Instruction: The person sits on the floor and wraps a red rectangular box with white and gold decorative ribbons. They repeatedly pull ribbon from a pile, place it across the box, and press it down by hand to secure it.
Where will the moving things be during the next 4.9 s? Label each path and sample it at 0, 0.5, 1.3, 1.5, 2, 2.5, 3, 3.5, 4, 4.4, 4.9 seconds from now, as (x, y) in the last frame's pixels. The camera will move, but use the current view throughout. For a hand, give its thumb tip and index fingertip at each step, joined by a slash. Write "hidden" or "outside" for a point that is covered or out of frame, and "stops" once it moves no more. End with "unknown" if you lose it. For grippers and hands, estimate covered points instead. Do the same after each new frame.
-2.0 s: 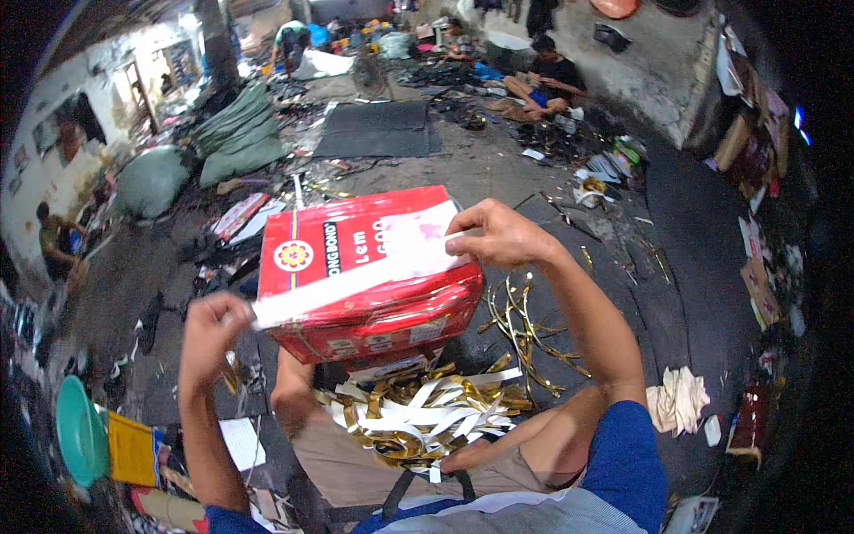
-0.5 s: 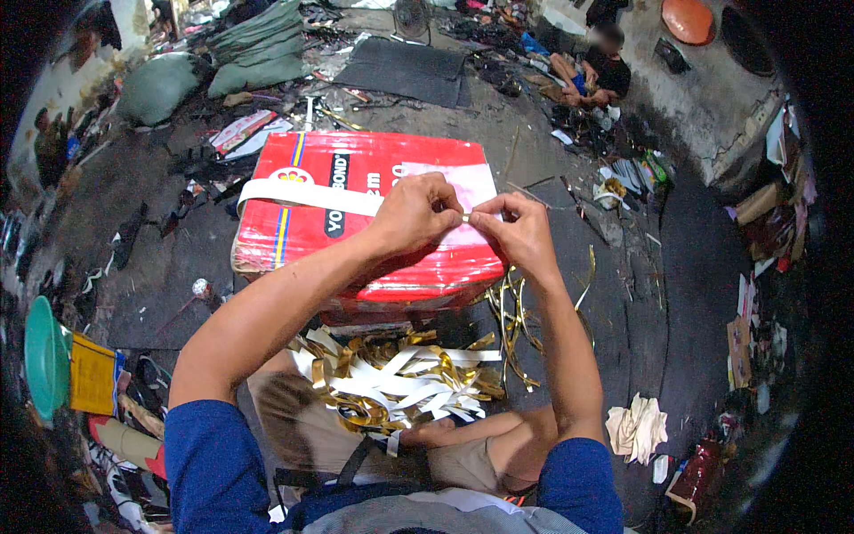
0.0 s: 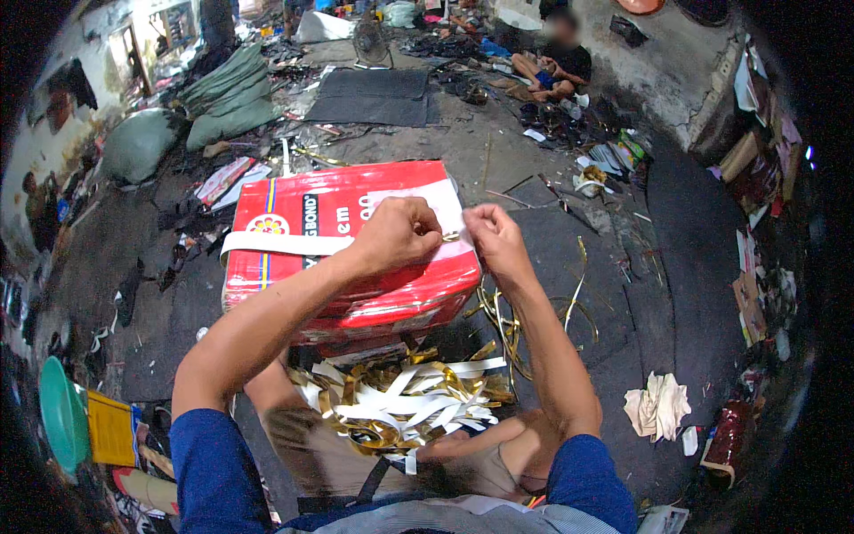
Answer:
white and gold ribbon strip: (334, 246) (361, 253) (378, 255) (381, 253) (474, 259) (489, 227) (492, 260) (492, 270) (494, 268) (484, 273) (485, 273)
left hand: (438, 237)/(435, 231) (465, 235)/(460, 235) (455, 233)/(451, 231) (456, 233)/(450, 234) (455, 229)/(451, 227) (456, 230)/(452, 228) (460, 230)/(456, 228) (454, 233)/(458, 227) (444, 236)/(457, 232) (442, 243)/(457, 233) (444, 247)/(462, 230)
right hand: (463, 214)/(466, 220) (476, 230)/(479, 242) (465, 216)/(460, 226) (470, 242)/(468, 249) (477, 293)/(481, 299) (464, 186)/(462, 201) (471, 219)/(466, 235) (473, 237)/(469, 252) (471, 245)/(467, 257) (476, 247)/(473, 262) (478, 247)/(476, 259)

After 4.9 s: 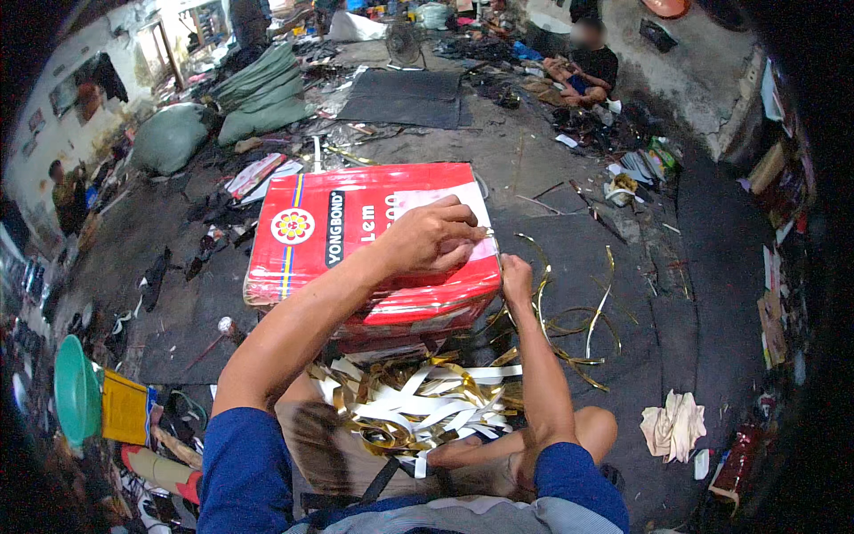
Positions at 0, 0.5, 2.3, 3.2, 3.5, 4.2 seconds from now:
white and gold ribbon strip: (504, 278) hidden (618, 353) stops
left hand: (466, 251)/(484, 234) (483, 279)/(495, 210) (461, 235)/(455, 209) (465, 239)/(458, 231) (459, 237)/(454, 236) (479, 235)/(474, 238)
right hand: (502, 253)/(500, 265) (604, 265)/(610, 272) (463, 230)/(475, 211) (479, 243)/(479, 230) (476, 237)/(480, 231) (494, 228)/(502, 242)

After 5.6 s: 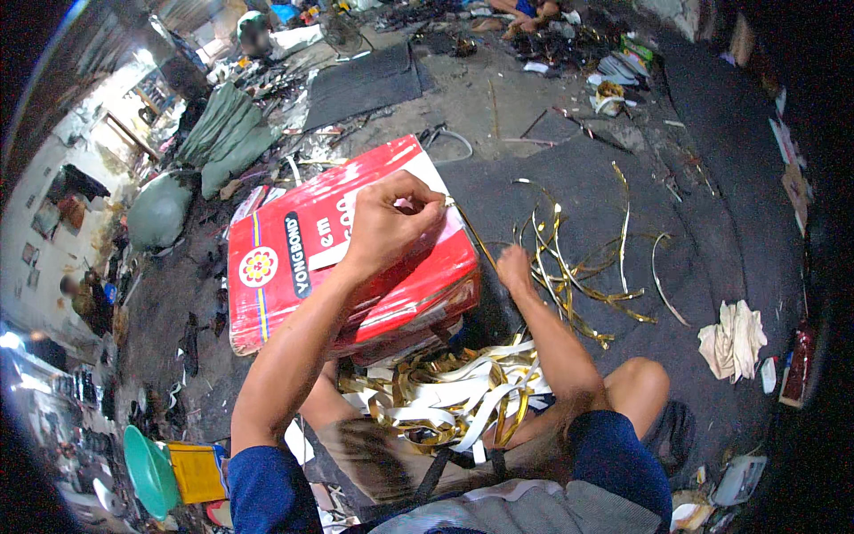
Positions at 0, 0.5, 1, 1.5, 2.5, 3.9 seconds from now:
white and gold ribbon strip: (460, 216) (476, 192) (466, 207) (482, 238) (511, 282) hidden
left hand: (438, 203)/(434, 206) (439, 196)/(433, 203) (442, 197)/(436, 201) (442, 197)/(441, 196) (444, 212)/(455, 197) (483, 418)/(476, 376)
right hand: (498, 254)/(501, 259) (508, 147)/(504, 160) (451, 171)/(449, 187) (471, 199)/(472, 217) (493, 213)/(500, 226) (489, 417)/(491, 396)

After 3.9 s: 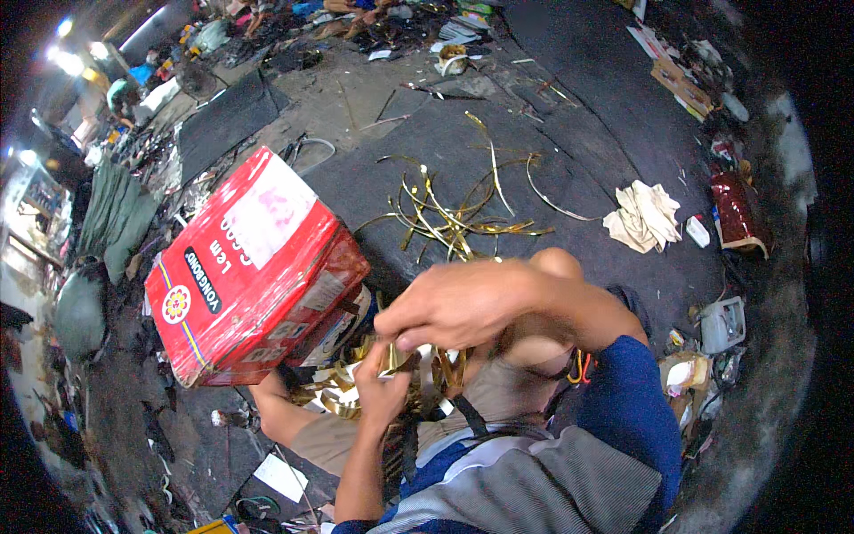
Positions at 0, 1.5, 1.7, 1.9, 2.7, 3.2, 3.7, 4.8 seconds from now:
white and gold ribbon strip: (392, 358) (220, 285) (219, 284) (218, 283) (229, 282) (236, 284) (239, 281) (312, 184)
left hand: (419, 368)/(394, 335) (293, 221)/(288, 213) (294, 219)/(286, 211) (293, 217)/(287, 211) (299, 198)/(294, 201) (311, 186)/(309, 189) (305, 189)/(301, 192) (296, 194)/(293, 198)
right hand: (404, 348)/(399, 332) (305, 206)/(303, 195) (309, 208)/(303, 200) (304, 208)/(298, 198) (305, 186)/(317, 181) (328, 171)/(338, 181) (308, 160)/(313, 167) (293, 145)/(304, 164)

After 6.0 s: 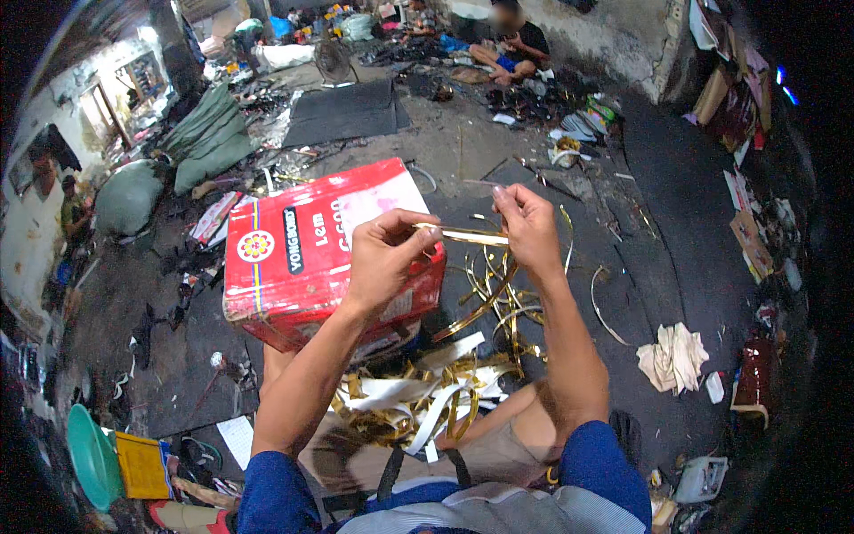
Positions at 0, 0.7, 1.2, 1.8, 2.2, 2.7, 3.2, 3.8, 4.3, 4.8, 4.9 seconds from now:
white and gold ribbon strip: (491, 243) (466, 310) (462, 304) hidden hidden hidden hidden hidden hidden hidden hidden
white and gold ribbon strip: hidden hidden hidden (456, 423) (403, 396) (319, 242) (305, 254) (310, 245) (303, 245) (308, 248) (313, 248)
left hand: (434, 233)/(436, 220) (444, 280)/(435, 248) (437, 295)/(435, 268) (437, 401)/(439, 390) (385, 408)/(382, 379) (240, 254)/(228, 241) (398, 227)/(395, 218) (394, 233)/(389, 224) (386, 228)/(385, 223) (396, 221)/(391, 220) (407, 219)/(405, 217)
right hand: (497, 187)/(493, 212) (464, 273)/(452, 290) (478, 307)/(479, 308) (431, 411)/(425, 386) (413, 411)/(415, 406) (401, 221)/(398, 213) (411, 222)/(416, 213) (413, 232)/(414, 222) (404, 225)/(408, 220) (412, 211)/(425, 210) (421, 204)/(434, 216)

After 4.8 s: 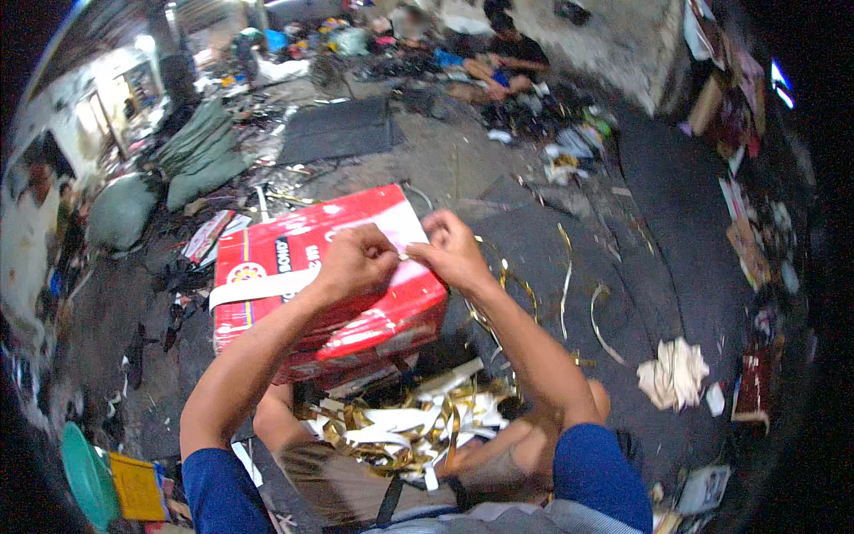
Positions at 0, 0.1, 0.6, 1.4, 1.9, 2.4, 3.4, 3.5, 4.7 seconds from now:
white and gold ribbon strip: (300, 282) (305, 282) (312, 287) (315, 289) (329, 284) (434, 265) (433, 262) (433, 262) (444, 275)
left hand: (391, 254)/(386, 252) (404, 252)/(401, 249) (425, 249)/(421, 248) (417, 249)/(414, 248) (417, 246)/(410, 249) (418, 241)/(415, 241) (415, 247)/(410, 247) (415, 246)/(410, 247) (402, 263)/(418, 250)
right hand: (409, 242)/(422, 241) (418, 235)/(431, 247) (437, 240)/(440, 247) (432, 222)/(433, 233) (446, 265)/(444, 276) (466, 304)/(471, 311) (429, 233)/(428, 252) (430, 234)/(429, 254) (444, 251)/(444, 269)

